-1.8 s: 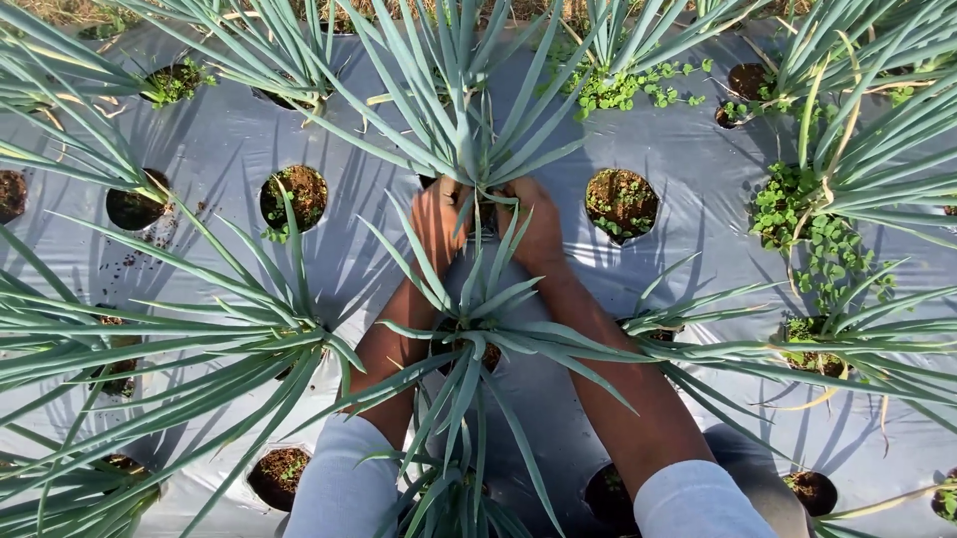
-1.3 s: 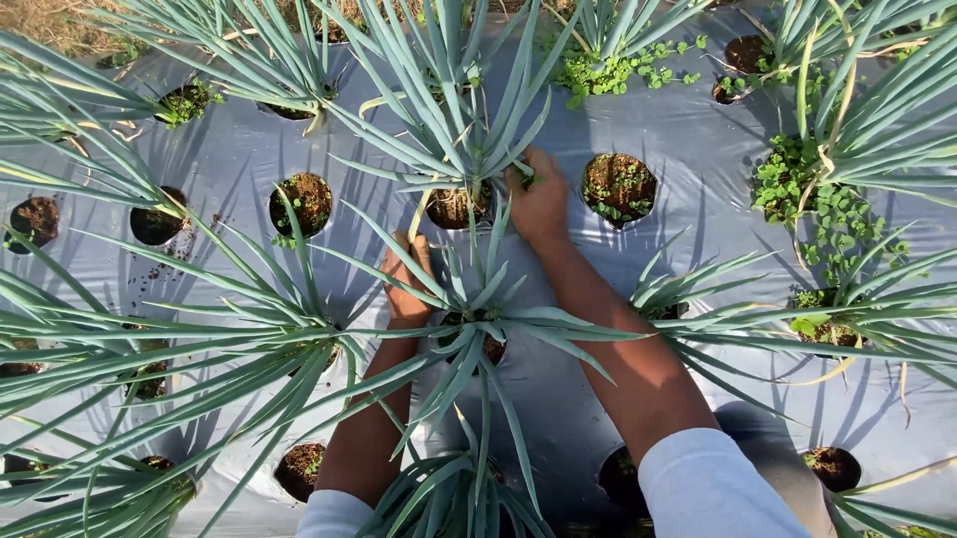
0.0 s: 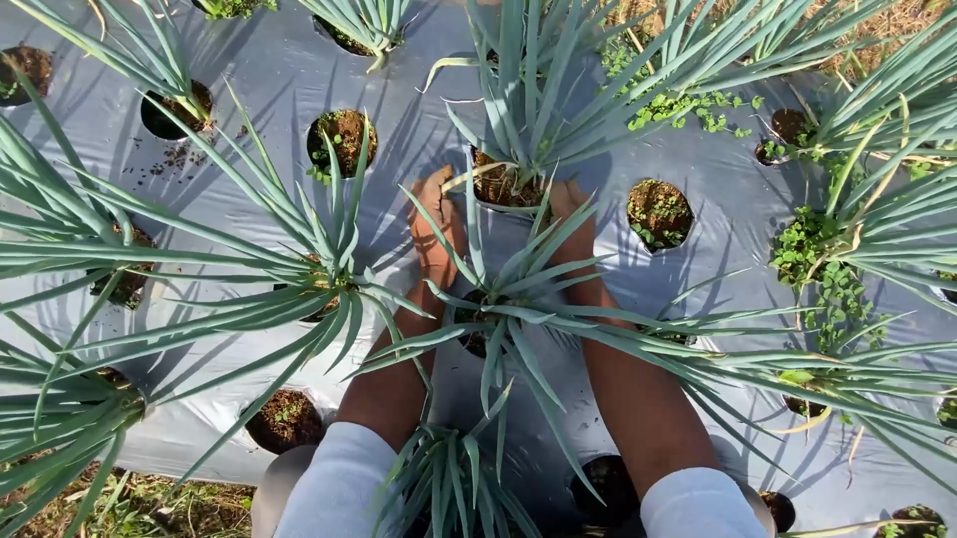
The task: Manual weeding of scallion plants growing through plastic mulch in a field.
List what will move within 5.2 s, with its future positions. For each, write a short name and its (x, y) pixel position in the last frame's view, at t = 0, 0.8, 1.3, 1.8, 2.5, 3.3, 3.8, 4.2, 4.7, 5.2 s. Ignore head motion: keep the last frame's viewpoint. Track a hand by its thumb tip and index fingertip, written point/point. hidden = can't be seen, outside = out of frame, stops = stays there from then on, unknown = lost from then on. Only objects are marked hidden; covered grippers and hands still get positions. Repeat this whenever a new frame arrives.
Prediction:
dry yellowish scallion leaf: (467, 176) (480, 180) (483, 195) (440, 276) hidden hidden hidden hidden hidden hidden
left hand: (442, 174)/(437, 178) (462, 192)/(462, 195) (460, 208)/(468, 211) (430, 302)/(445, 306) (411, 513)/(407, 510) (592, 369)/(594, 364) (608, 280)/(607, 284) (611, 280)/(605, 269) (634, 288)/(640, 264) (627, 317)/(639, 308)
right hand: (557, 180)/(551, 199) (562, 184)/(560, 175) (518, 205)/(538, 208) (569, 275)/(569, 282) outside (666, 414)/(686, 414) (674, 306)/(665, 290) (660, 314)/(649, 301) (658, 329)/(656, 316) (662, 319)/(662, 312)

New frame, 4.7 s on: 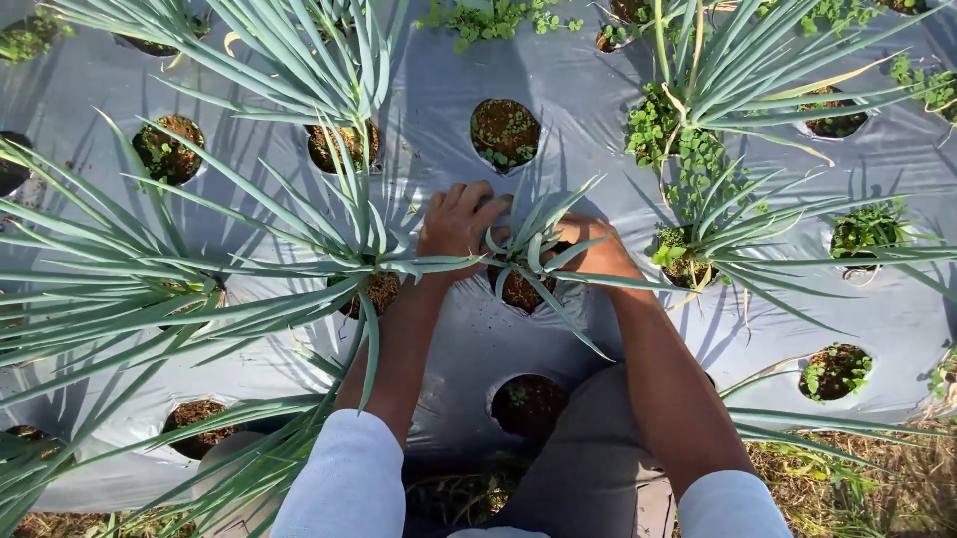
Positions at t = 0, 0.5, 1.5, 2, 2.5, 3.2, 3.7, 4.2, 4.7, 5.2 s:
thin green scallion leaf piece: hidden hidden (528, 214) (567, 101) (466, 169) (460, 148) (474, 122) (515, 117) (459, 144) (486, 158)
left hand: (507, 225)/(508, 199) (513, 254)/(523, 243) (481, 203)/(476, 185) (475, 201)/(471, 180) (472, 199)/(475, 185) (469, 199)/(473, 186) (472, 202)/(475, 189) stops
right hand: (548, 259)/(543, 246) (548, 248)/(547, 242) (533, 182)/(533, 160) (525, 155)/(528, 156) (500, 182)/(511, 186) (484, 167)/(491, 173) (476, 151)/(487, 156) (511, 114)/(501, 111) (488, 143)/(490, 133) (512, 152)/(512, 142)

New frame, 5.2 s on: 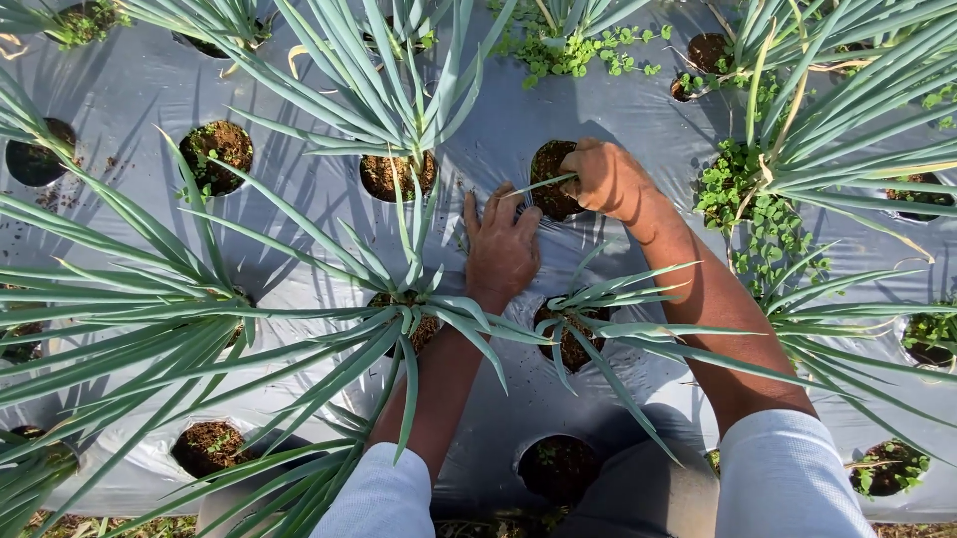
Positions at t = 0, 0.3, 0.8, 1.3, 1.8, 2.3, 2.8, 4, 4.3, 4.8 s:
thin green scallion leaf piece: (541, 184) (541, 178) (568, 167) (561, 172) (526, 178) (540, 183) hidden hidden hidden hidden
left hand: (530, 226)/(537, 213) (533, 225)/(538, 212) (533, 225)/(539, 212) (533, 226)/(538, 213) (533, 226)/(537, 214) (534, 226)/(538, 212) (536, 254)/(543, 231) (375, 473)/(366, 471) (242, 383)/(227, 371) (259, 262)/(227, 215)
right hand: (569, 180)/(569, 170) (576, 169)/(573, 165) (597, 164)/(602, 154) (600, 155)/(602, 157) (563, 162)/(570, 169) (579, 175)/(589, 180) (682, 261)/(675, 266) (524, 486)/(523, 470) (459, 413)/(443, 387) (355, 250)/(359, 236)

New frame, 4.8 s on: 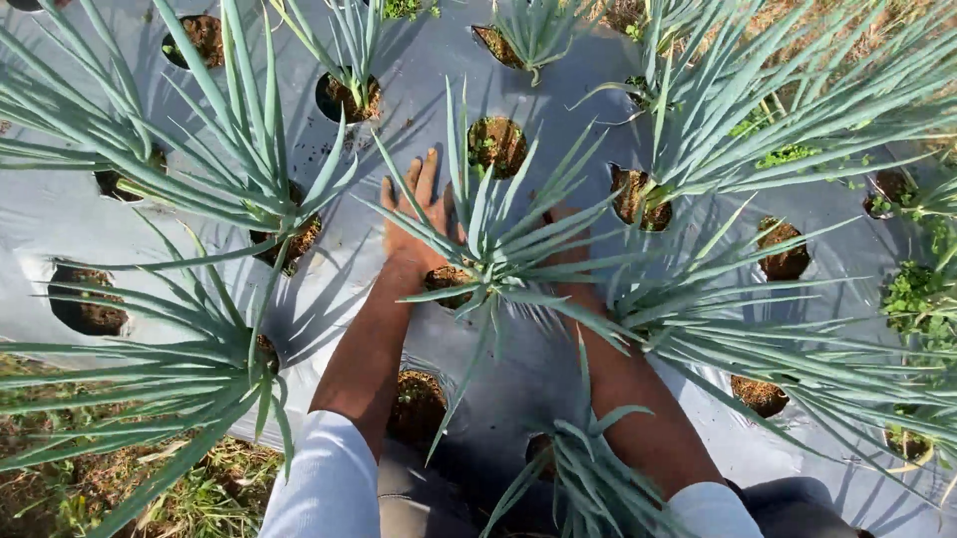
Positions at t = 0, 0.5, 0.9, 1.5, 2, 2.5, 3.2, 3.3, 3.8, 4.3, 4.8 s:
small bunch of leafy green weeds: (481, 170) (481, 170) (481, 170) (481, 170) (481, 170) (481, 170) (486, 151) (487, 148) (490, 136) (521, 113) hidden
left hand: (467, 205)/(457, 162) (461, 190)/(444, 150) (447, 179)/(455, 143) (464, 183)/(462, 143) (464, 192)/(461, 147) (462, 197)/(459, 151) (465, 201)/(456, 155) (462, 199)/(454, 156) (457, 185)/(459, 154) (463, 190)/(458, 163) (473, 198)/(465, 165)
right hand: (527, 217)/(528, 207) (478, 156)/(485, 146) (494, 144)/(494, 138) (487, 158)/(494, 155) (484, 135)/(487, 140) (479, 139)/(483, 148) (464, 135)/(462, 130) (472, 136)/(470, 134) (492, 152)/(504, 146) (530, 126)/(529, 119) (528, 132)/(531, 130)

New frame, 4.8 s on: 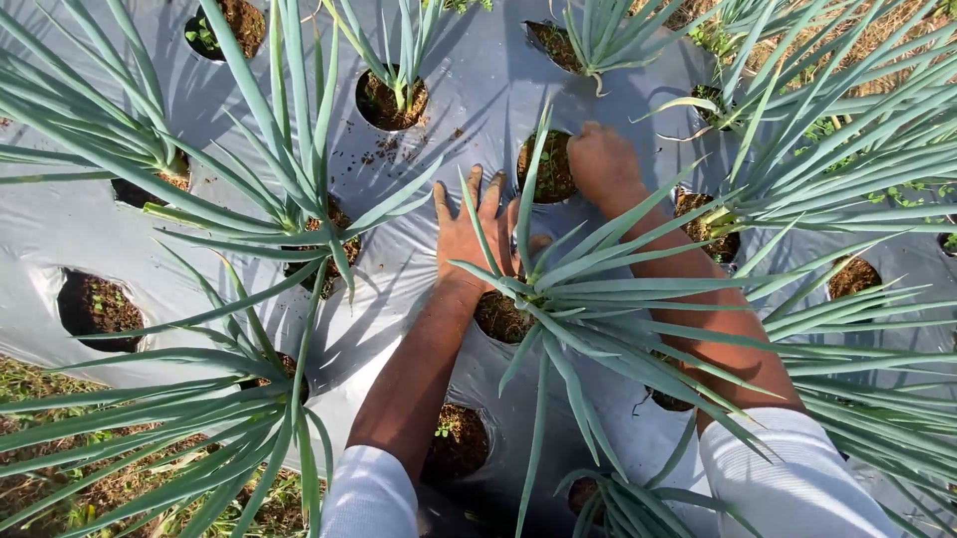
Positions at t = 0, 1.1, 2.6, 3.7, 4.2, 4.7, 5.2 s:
small bunch of leafy green weeds: hidden hidden hidden (559, 191) (545, 193) (538, 203) (595, 195)
right hand: (582, 156)/(585, 154) (582, 153)/(565, 141) (548, 189)/(557, 195) (547, 198)/(553, 178) (550, 196)/(564, 204) (554, 204)/(549, 193) (582, 195)/(581, 187)

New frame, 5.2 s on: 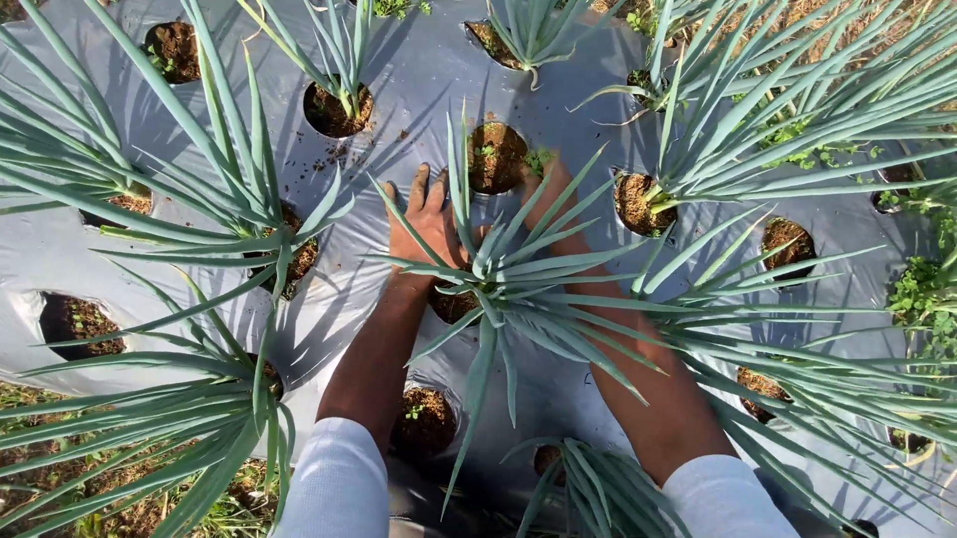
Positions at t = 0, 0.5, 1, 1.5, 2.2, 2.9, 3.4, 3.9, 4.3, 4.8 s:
small bunch of leafy green weeds: (537, 161) (571, 320) (648, 436) (625, 494) hidden hidden hidden hidden hidden hidden
left hand: (475, 216)/(468, 178) (450, 235)/(447, 186) (417, 299)/(417, 268) (539, 454)/(527, 421) (608, 392)/(603, 341) (755, 422)/(738, 384) (744, 411)/(743, 397) (748, 418)/(751, 404) (728, 403)/(730, 387) (694, 402)/(695, 384)
right hand: (532, 168)/(531, 161) (573, 318)/(571, 315) (647, 433)/(644, 424) (624, 498)/(623, 482) (624, 465)/(637, 457) (652, 405)/(661, 397) (704, 431)/(722, 433) (676, 443)/(676, 446) (663, 439)/(670, 446) (677, 416)/(678, 418)

